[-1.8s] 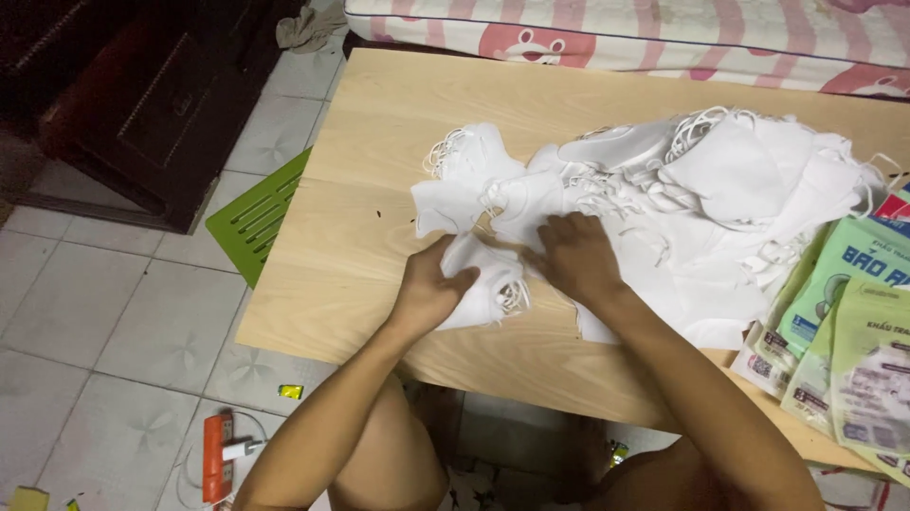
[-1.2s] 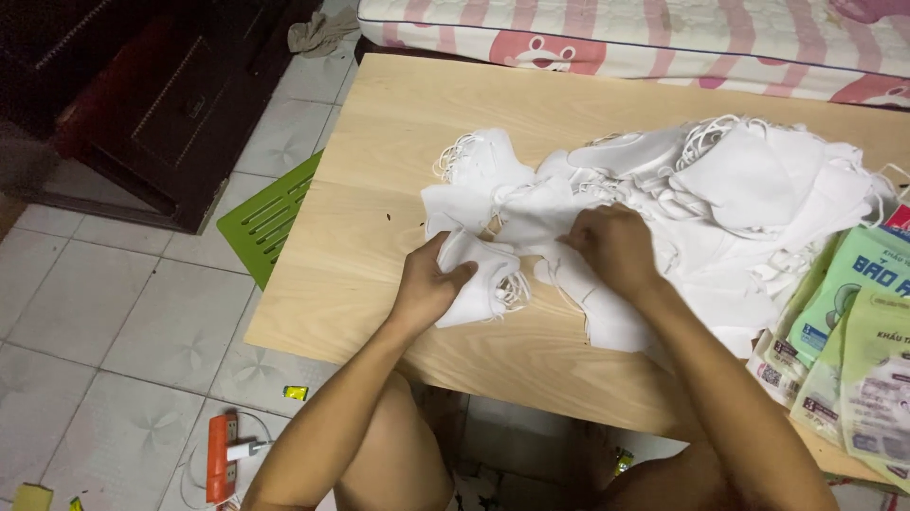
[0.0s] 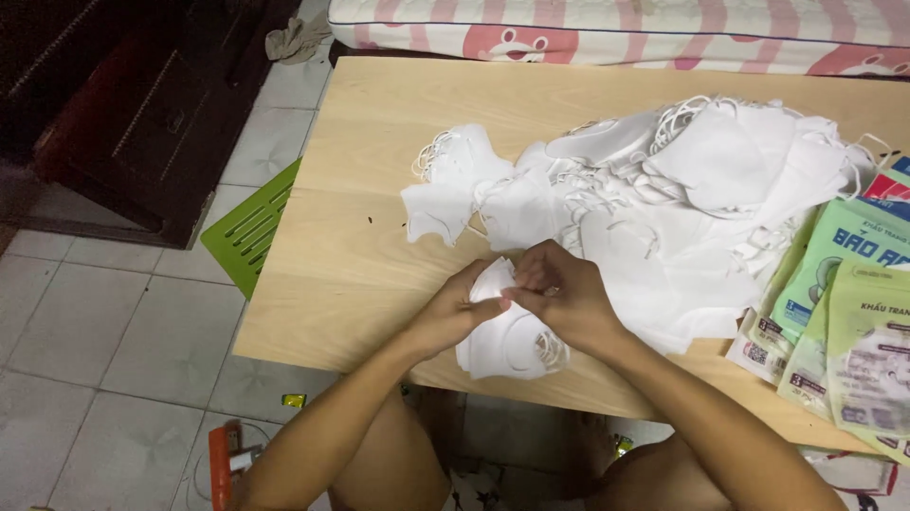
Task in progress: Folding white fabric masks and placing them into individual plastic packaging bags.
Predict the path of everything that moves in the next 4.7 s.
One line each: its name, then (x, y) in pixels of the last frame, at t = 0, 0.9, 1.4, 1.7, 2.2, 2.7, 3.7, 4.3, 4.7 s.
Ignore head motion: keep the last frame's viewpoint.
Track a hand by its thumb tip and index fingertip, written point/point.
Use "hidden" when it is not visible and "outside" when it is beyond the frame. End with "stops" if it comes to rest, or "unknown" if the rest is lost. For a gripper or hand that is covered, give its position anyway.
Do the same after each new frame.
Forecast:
stack of white fabric masks: (506, 332) (452, 274) (444, 265) (453, 272) (460, 279) (466, 290) (495, 324) (455, 271) (451, 270)
white fabric mask: (617, 250) (617, 250) (554, 246) (524, 185) (519, 206) (492, 257) (501, 328) hidden hidden
left hand: (514, 292)/(516, 266) (441, 243)/(438, 227) (426, 237)/(423, 229) (435, 240)/(433, 233) (450, 248)/(449, 238) (459, 257)/(459, 248) (490, 268)/(499, 262) (440, 252)/(434, 227) (439, 252)/(433, 227)
right hand: (509, 296)/(519, 274) (554, 254)/(561, 238) (523, 237)/(518, 235) (559, 189)/(554, 177) (594, 204)/(570, 194) (525, 298)/(507, 251) (494, 299)/(478, 270) (571, 264)/(587, 242) (572, 268)/(589, 245)

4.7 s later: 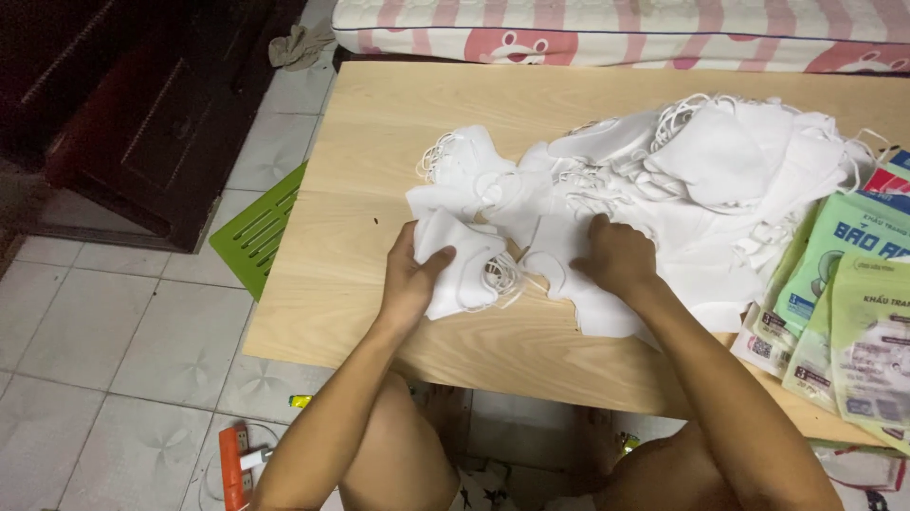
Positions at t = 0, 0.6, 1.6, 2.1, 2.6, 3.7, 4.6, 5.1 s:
stack of white fabric masks: (461, 265) (473, 271) (512, 284) (524, 275) (526, 283) (559, 256) (520, 296) (515, 307)
white fabric mask: (566, 253) (472, 254) hidden hidden hidden hidden hidden hidden
left hand: (449, 248)/(442, 223) (471, 250)/(477, 239) (528, 303)/(519, 264) (526, 285)/(526, 255) (516, 292)/(522, 260) (572, 206)/(573, 191) (545, 237)/(545, 241) (530, 245)/(527, 257)
right hand: (578, 264)/(595, 241) (481, 291)/(485, 268) (528, 307)/(508, 239) (529, 286)/(525, 233) (521, 290)/(528, 250) (550, 277)/(566, 268) (536, 299)/(528, 284) (561, 289)/(551, 281)

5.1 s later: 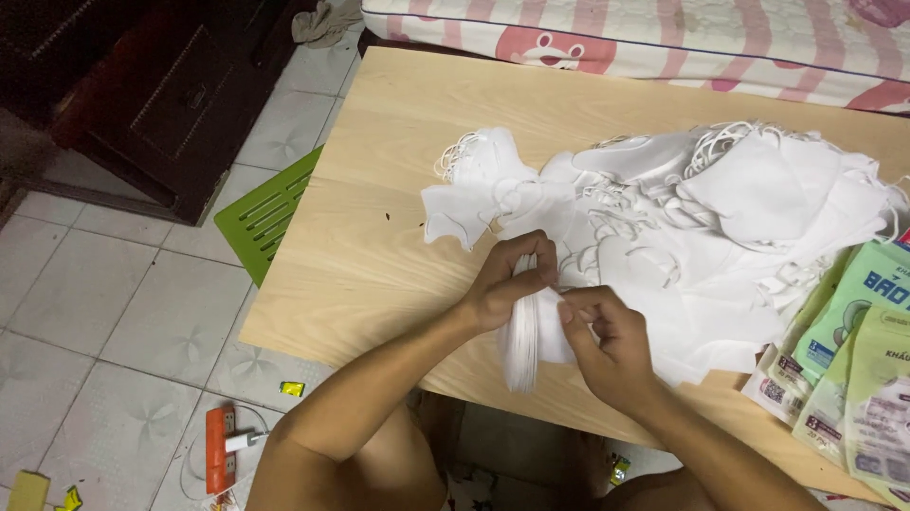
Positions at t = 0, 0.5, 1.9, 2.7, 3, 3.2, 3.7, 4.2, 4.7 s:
left hand: (549, 266)/(543, 277) (547, 275)/(541, 280) (541, 260)/(541, 267) (541, 260)/(538, 264) (539, 260)/(538, 263) (537, 257)/(539, 264) (537, 259)/(538, 264) (536, 259)/(537, 266) (532, 249)/(536, 264)
right hand: (574, 312)/(564, 303) (541, 334)/(539, 311) (549, 327)/(538, 310) (561, 329)/(539, 315) (548, 329)/(538, 315) (554, 325)/(542, 315) (562, 325)/(535, 320) (549, 326)/(534, 319) (552, 331)/(529, 323)

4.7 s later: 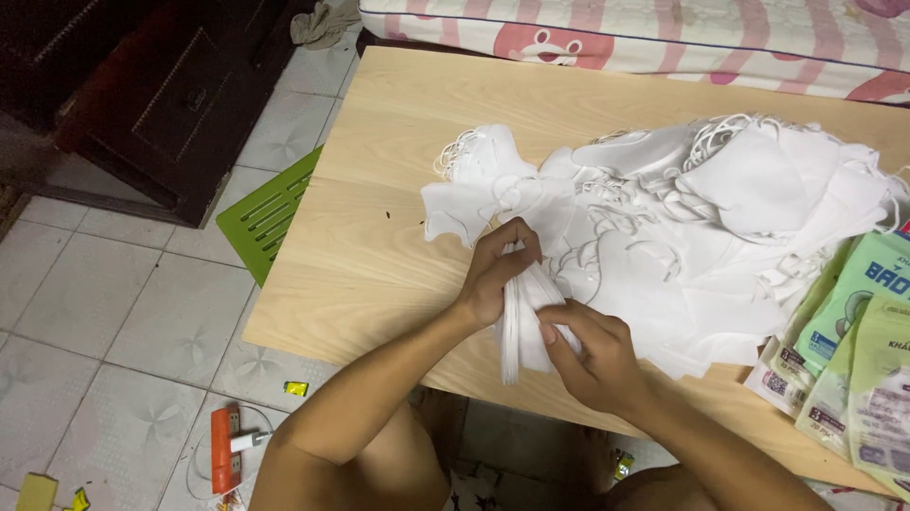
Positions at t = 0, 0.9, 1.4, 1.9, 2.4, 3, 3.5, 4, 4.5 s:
right hand: (551, 326)/(528, 318) (547, 328)/(531, 325) (554, 322)/(537, 319) (540, 331)/(526, 317) (536, 328)/(532, 320) (552, 334)/(525, 332) (539, 333)/(526, 332) (547, 328)/(527, 333) (538, 340)/(520, 328)

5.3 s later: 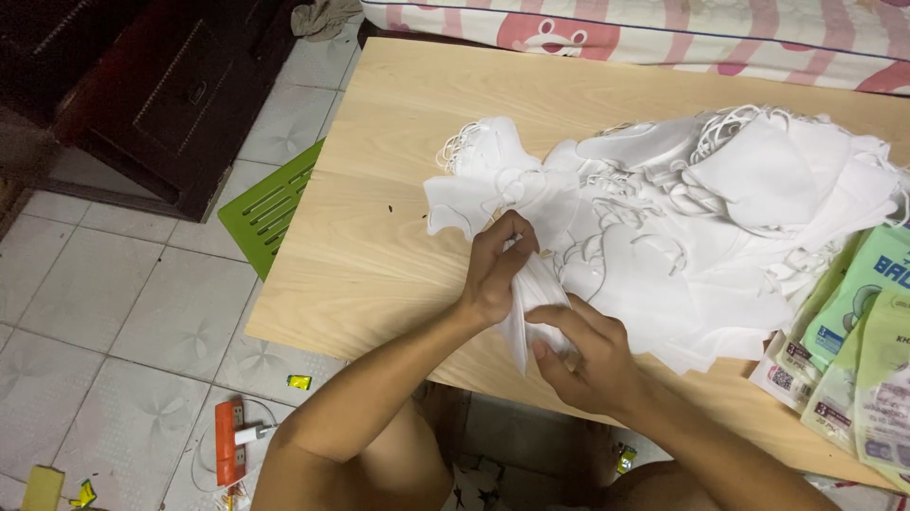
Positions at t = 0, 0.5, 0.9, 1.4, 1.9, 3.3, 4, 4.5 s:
stack of white fabric masks: (536, 301) (539, 302) (558, 275) (586, 265) (587, 260) (602, 279) (606, 264) (594, 258)
white fabric mask: hidden hidden (521, 322) (472, 295) stops
left hand: (524, 236)/(532, 249) (522, 235)/(529, 246) (551, 240)/(539, 201) (533, 215)/(539, 208) (569, 234)/(562, 216) (585, 263)/(571, 236) (605, 250)/(561, 212) (584, 222)/(568, 200)
right hand: (543, 337)/(530, 325) (530, 328)/(532, 319) (575, 290)/(593, 273) (610, 272)/(620, 222) (562, 263)/(588, 237) (646, 283)/(717, 230) (624, 261)/(619, 252) (617, 264)/(635, 256)

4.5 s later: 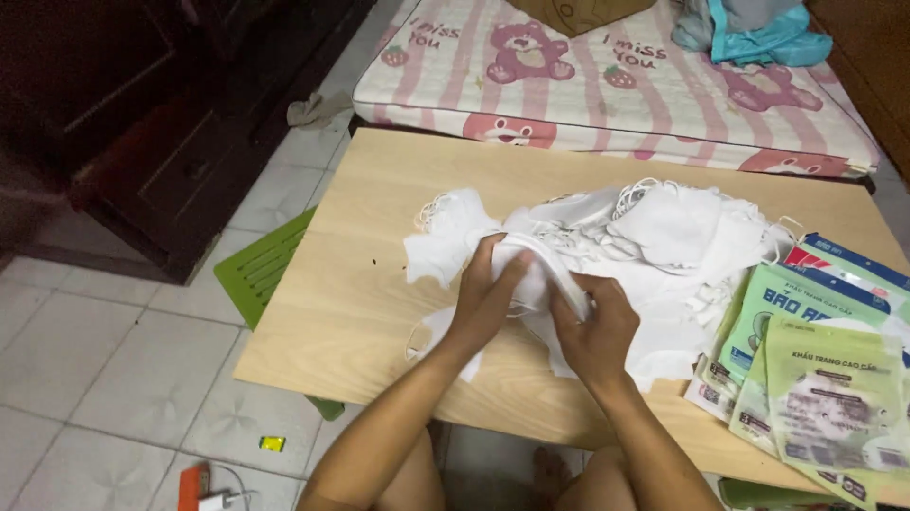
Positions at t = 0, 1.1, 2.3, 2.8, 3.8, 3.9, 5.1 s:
stack of white fabric masks: (540, 281) (506, 350) (519, 355) stops
left hand: (528, 248)/(518, 237) (521, 287)/(511, 305) (528, 293)/(517, 309) stops
right hand: (560, 288)/(572, 280) (541, 321)/(548, 307) (541, 338)/(552, 325) (531, 345)/(528, 335) (534, 349)/(530, 337) (530, 349)/(532, 338) (526, 352)/(528, 342)

